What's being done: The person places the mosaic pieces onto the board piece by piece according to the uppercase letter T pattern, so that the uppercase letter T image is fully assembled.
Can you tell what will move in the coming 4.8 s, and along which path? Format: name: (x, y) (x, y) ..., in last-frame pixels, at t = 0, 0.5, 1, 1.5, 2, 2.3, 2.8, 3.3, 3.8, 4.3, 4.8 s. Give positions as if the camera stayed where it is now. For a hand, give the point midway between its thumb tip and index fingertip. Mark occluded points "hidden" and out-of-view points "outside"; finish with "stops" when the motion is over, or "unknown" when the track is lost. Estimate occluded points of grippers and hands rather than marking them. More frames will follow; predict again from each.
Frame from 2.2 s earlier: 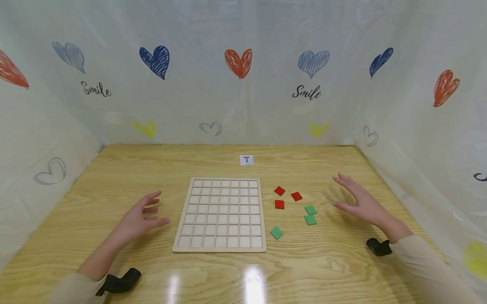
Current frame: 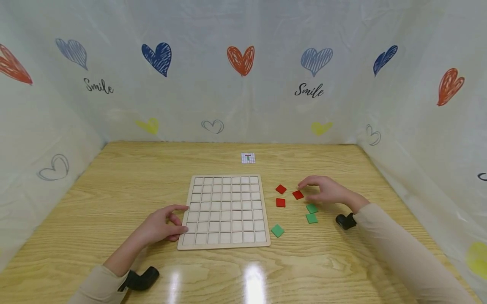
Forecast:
red square tile: (298, 195) (298, 195) (298, 196) (297, 196) (294, 194) (289, 192) (282, 189) (273, 189) (264, 189) (258, 188) (250, 189)
right hand: (300, 195) (297, 199) (297, 198) (295, 197) (293, 195) (288, 192) (280, 191) (270, 191) (262, 191) (256, 190) (247, 191)

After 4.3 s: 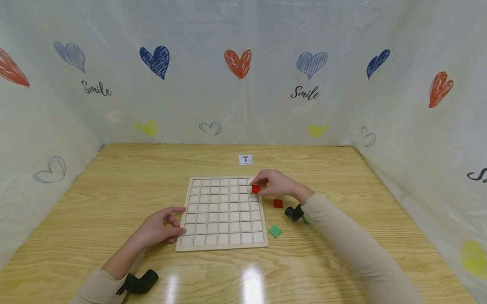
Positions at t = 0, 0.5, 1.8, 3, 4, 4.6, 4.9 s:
red square tile: (256, 189) (248, 190) (225, 192) (214, 189) stops
right hand: (253, 191) (245, 192) (221, 193) (210, 191) (215, 192) (222, 195) (229, 197)

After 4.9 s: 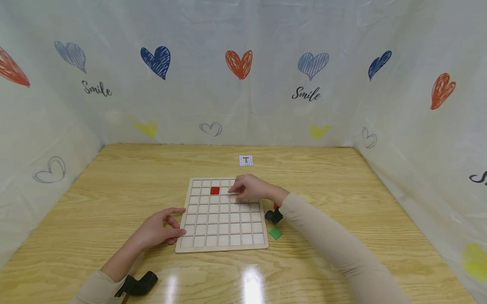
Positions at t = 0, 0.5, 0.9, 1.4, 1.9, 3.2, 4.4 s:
red square tile: (276, 206) (276, 206) (276, 206) (276, 206) (276, 206) (277, 205) (264, 198)
right hand: (229, 198) (239, 199) (245, 199) (253, 201) (262, 204) (273, 209) (260, 201)

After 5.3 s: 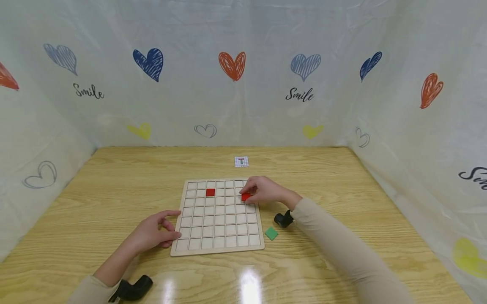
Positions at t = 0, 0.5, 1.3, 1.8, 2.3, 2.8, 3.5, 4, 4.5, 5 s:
red square tile: (246, 198) (234, 196) (222, 192) stops
right hand: (240, 200) (229, 199) (216, 195) (214, 194) (215, 194) (220, 194) (228, 198) (237, 199) (248, 197) (259, 197)

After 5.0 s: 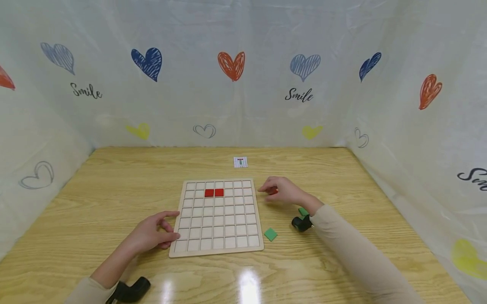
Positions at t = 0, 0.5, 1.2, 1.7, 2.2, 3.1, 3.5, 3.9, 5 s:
red square tile: (272, 192) (273, 193) (274, 195) (274, 197) (270, 196) (256, 192) (251, 192) (245, 192) (228, 192)
right hand: (259, 197) (267, 196) (271, 196) (271, 199) (267, 197) (253, 194) (248, 193) (242, 193) (224, 193)

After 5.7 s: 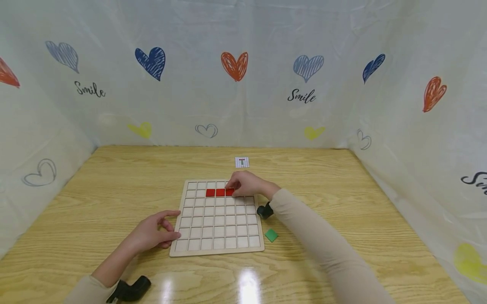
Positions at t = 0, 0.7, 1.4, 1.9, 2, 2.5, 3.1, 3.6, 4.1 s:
right hand: (226, 194) (232, 196) (242, 209) (251, 214) (253, 216) (258, 227) (266, 235) stops

